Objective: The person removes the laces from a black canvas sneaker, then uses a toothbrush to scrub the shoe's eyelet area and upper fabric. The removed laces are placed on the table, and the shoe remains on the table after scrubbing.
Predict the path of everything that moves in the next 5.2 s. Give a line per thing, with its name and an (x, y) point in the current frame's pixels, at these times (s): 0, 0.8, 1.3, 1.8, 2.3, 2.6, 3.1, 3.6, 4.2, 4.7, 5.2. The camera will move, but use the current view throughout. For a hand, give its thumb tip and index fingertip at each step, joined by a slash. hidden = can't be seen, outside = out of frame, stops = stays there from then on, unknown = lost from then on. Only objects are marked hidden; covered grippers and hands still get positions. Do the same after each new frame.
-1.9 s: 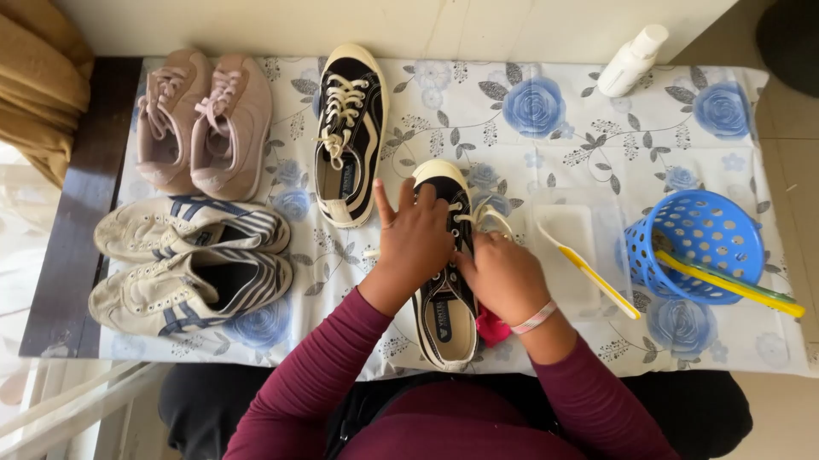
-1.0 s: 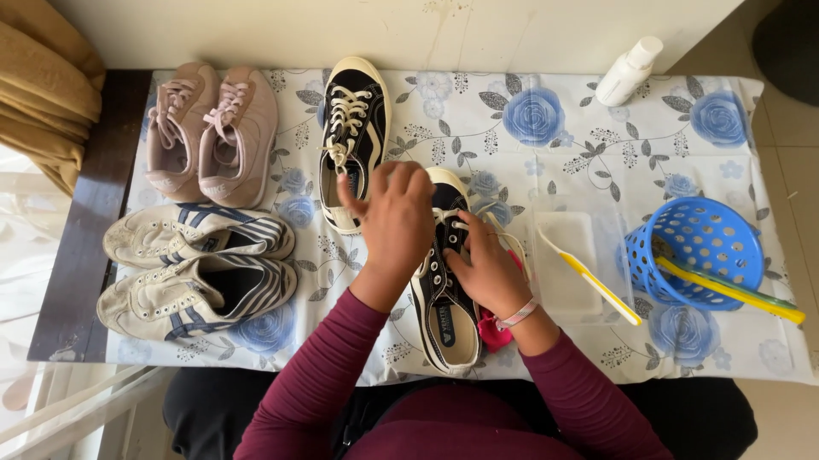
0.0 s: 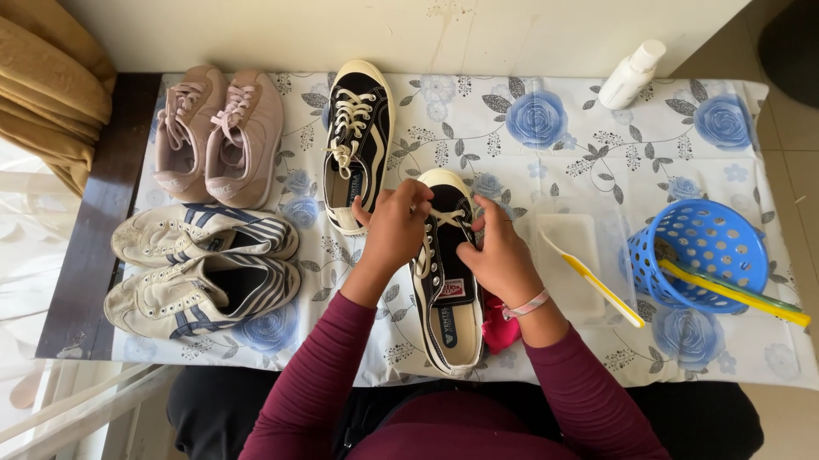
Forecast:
cream shoelace: (443, 220) (463, 218) (452, 216) (449, 213) (447, 188) (443, 215) (452, 187) (438, 184) (424, 198) (441, 200) (424, 194)
left hand: (423, 206)/(427, 201) (454, 238)/(456, 246) (463, 215)/(461, 214) (447, 199)/(425, 185) (453, 207)/(440, 224) (443, 198)/(425, 227) (470, 234)/(453, 214) (445, 198)/(434, 222) (419, 191)/(422, 204) (451, 212)/(447, 233) (417, 201)/(419, 218)
right hand: (469, 250)/(478, 200) (472, 243)/(470, 201) (469, 241)/(459, 214) (463, 200)/(459, 204) (464, 188)/(449, 187) (458, 222)/(448, 223) (455, 200)/(446, 192) (438, 234)/(444, 205) (461, 231)/(446, 220) (444, 229)/(436, 212) (439, 232)/(431, 217)

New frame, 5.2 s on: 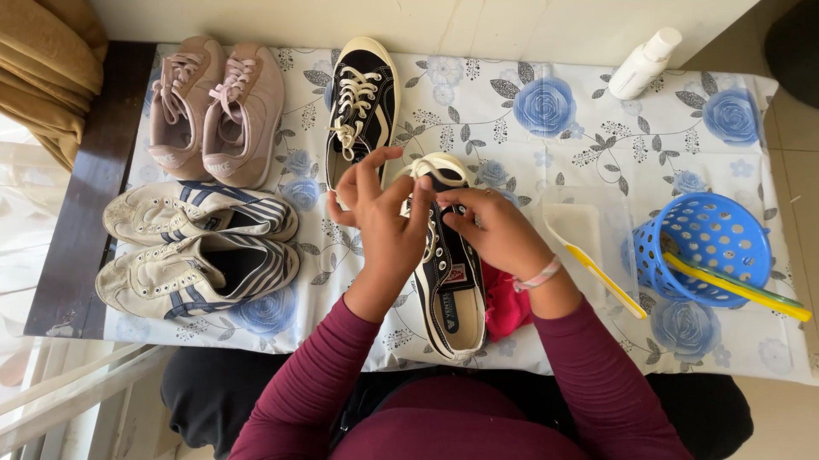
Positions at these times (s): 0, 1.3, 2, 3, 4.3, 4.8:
cream shoelace: (433, 174) (452, 180) (457, 195) (483, 194) (492, 196) (502, 196)
left hand: (427, 180)/(427, 199) (430, 235)/(435, 198) (431, 237)/(439, 202) (450, 223)/(465, 202) (429, 229)/(449, 207) (439, 228)/(463, 213)
right hand: (446, 214)/(438, 198) (451, 210)/(455, 216) (484, 215)/(488, 208) (504, 219)/(522, 199) (546, 183)/(531, 190) (584, 170)/(573, 171)

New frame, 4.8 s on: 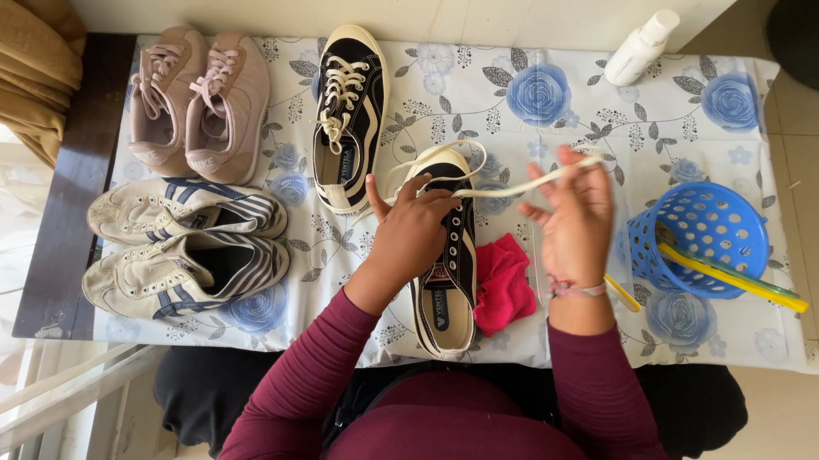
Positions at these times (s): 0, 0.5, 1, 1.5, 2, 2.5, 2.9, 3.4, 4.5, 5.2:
cream shoelace: (493, 192) (473, 184) (471, 192) (466, 193) (461, 178) (466, 175) (465, 172) (463, 188) (449, 183) (447, 177)
left hand: (429, 224)/(454, 208) (463, 223)/(477, 206) (433, 227)/(449, 197) (433, 221)/(442, 197) (448, 222)/(444, 196) (437, 208)/(443, 194) (443, 207)/(453, 194) (452, 207)/(445, 198) (436, 196)/(429, 197) (455, 216)/(441, 200)
right hand: (576, 164)/(564, 165) (461, 219)/(465, 194) (459, 202)/(460, 209) (476, 221)/(480, 197) (456, 220)/(468, 196) (465, 220)/(475, 213) (463, 238)/(463, 193) (481, 236)/(477, 197) (472, 224)/(455, 186) (450, 193)/(452, 195)

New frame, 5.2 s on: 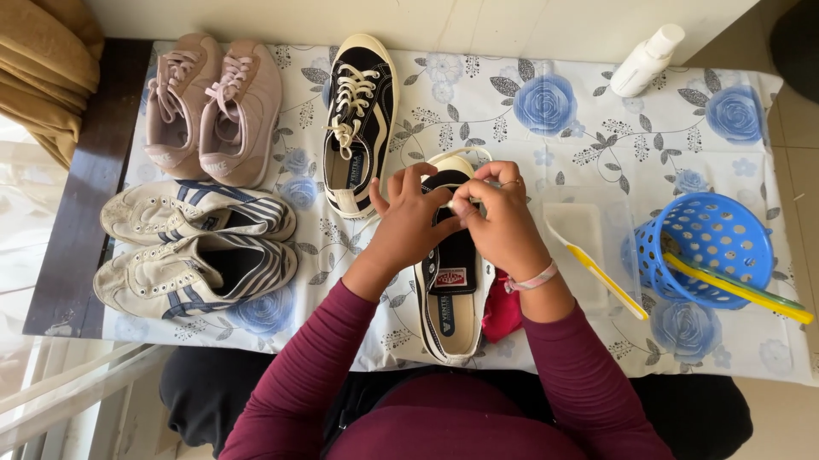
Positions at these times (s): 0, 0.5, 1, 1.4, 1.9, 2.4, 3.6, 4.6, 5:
cream shoelace: (456, 185) (460, 183) (454, 188) (455, 205) (454, 200) (459, 219) (459, 229) (457, 218) (455, 219)
left hand: (463, 223)/(449, 208) (462, 207)/(448, 207) (457, 194)/(449, 213) (468, 216)/(454, 231) (469, 223)/(465, 247) (475, 231)/(472, 249) (466, 206)/(464, 223) (452, 199)/(447, 197) (446, 198)/(439, 200)
right hand: (458, 200)/(460, 203) (460, 201)/(452, 201) (453, 206)/(451, 202) (478, 203)/(470, 185) (475, 209)/(467, 190) (490, 213)/(484, 190) (478, 212)/(469, 181) (463, 233)/(478, 173) (475, 226)/(482, 181)

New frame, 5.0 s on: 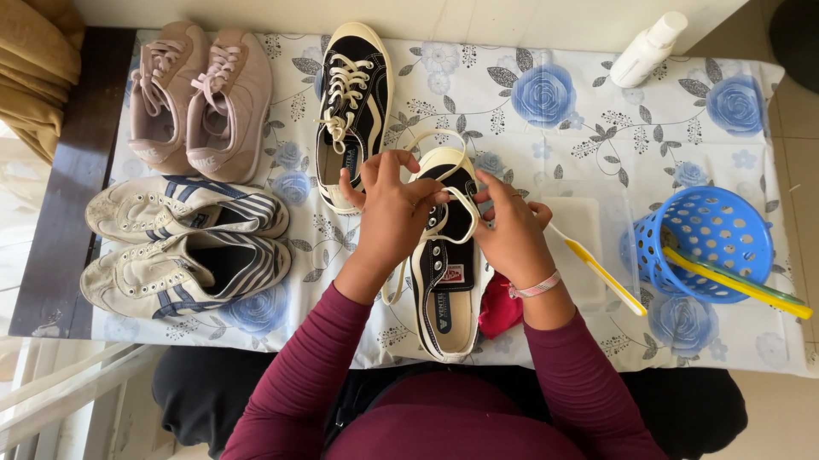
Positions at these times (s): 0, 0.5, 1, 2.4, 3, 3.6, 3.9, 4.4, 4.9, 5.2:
black canvas sneaker: (445, 254) (445, 257) (447, 255) (447, 252) (448, 251) (452, 252) (459, 251) (467, 253) (461, 252) (458, 253)
cream shoelace: (453, 215) (463, 218) (458, 230) (445, 195) (446, 203) (473, 207) (480, 214) (492, 224) (490, 213) (476, 206)
left hand: (443, 193)/(436, 195) (465, 203)/(473, 193) (437, 226)/(418, 225) (456, 221)/(445, 223) (449, 214)/(443, 193) (469, 192)/(463, 198) (475, 208)/(485, 193) (467, 209)/(472, 190) (459, 196)/(454, 193) (469, 192)/(468, 187)
right hand: (473, 221)/(480, 175) (463, 205)/(453, 202) (509, 207)/(485, 183) (447, 200)/(446, 213) (461, 199)/(457, 204) (465, 209)/(457, 190) (472, 195)/(459, 197) (483, 195)/(473, 189) (497, 179)/(484, 166) (459, 213)/(457, 201)

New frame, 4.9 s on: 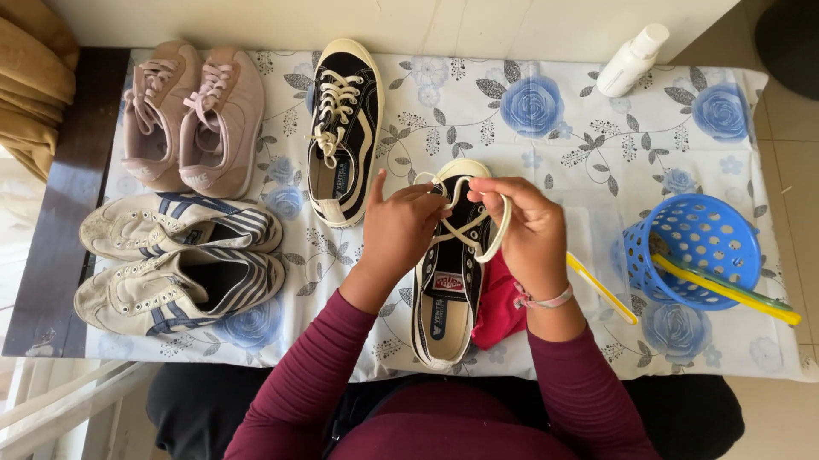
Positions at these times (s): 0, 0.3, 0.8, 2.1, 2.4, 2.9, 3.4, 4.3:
black canvas sneaker: (452, 264) (450, 266) (450, 266) (450, 268) (450, 267) (454, 267) (453, 269) (453, 286)
cream shoelace: (479, 226) (466, 218) (470, 203) (481, 221) (488, 223) (477, 232) (472, 234) (520, 187)
left hand: (449, 209)/(444, 206) (458, 206)/(456, 201) (466, 223)/(461, 195) (444, 225)/(455, 201) (453, 226)/(462, 219) (438, 240)/(440, 235) (462, 235)/(456, 229) (493, 216)/(501, 229)
right hand: (483, 194)/(470, 182) (450, 225)/(448, 213) (473, 196)/(470, 188) (477, 205)/(469, 211) (486, 206)/(479, 210) (478, 260)/(472, 223) (451, 257)/(452, 230) (532, 175)/(529, 157)

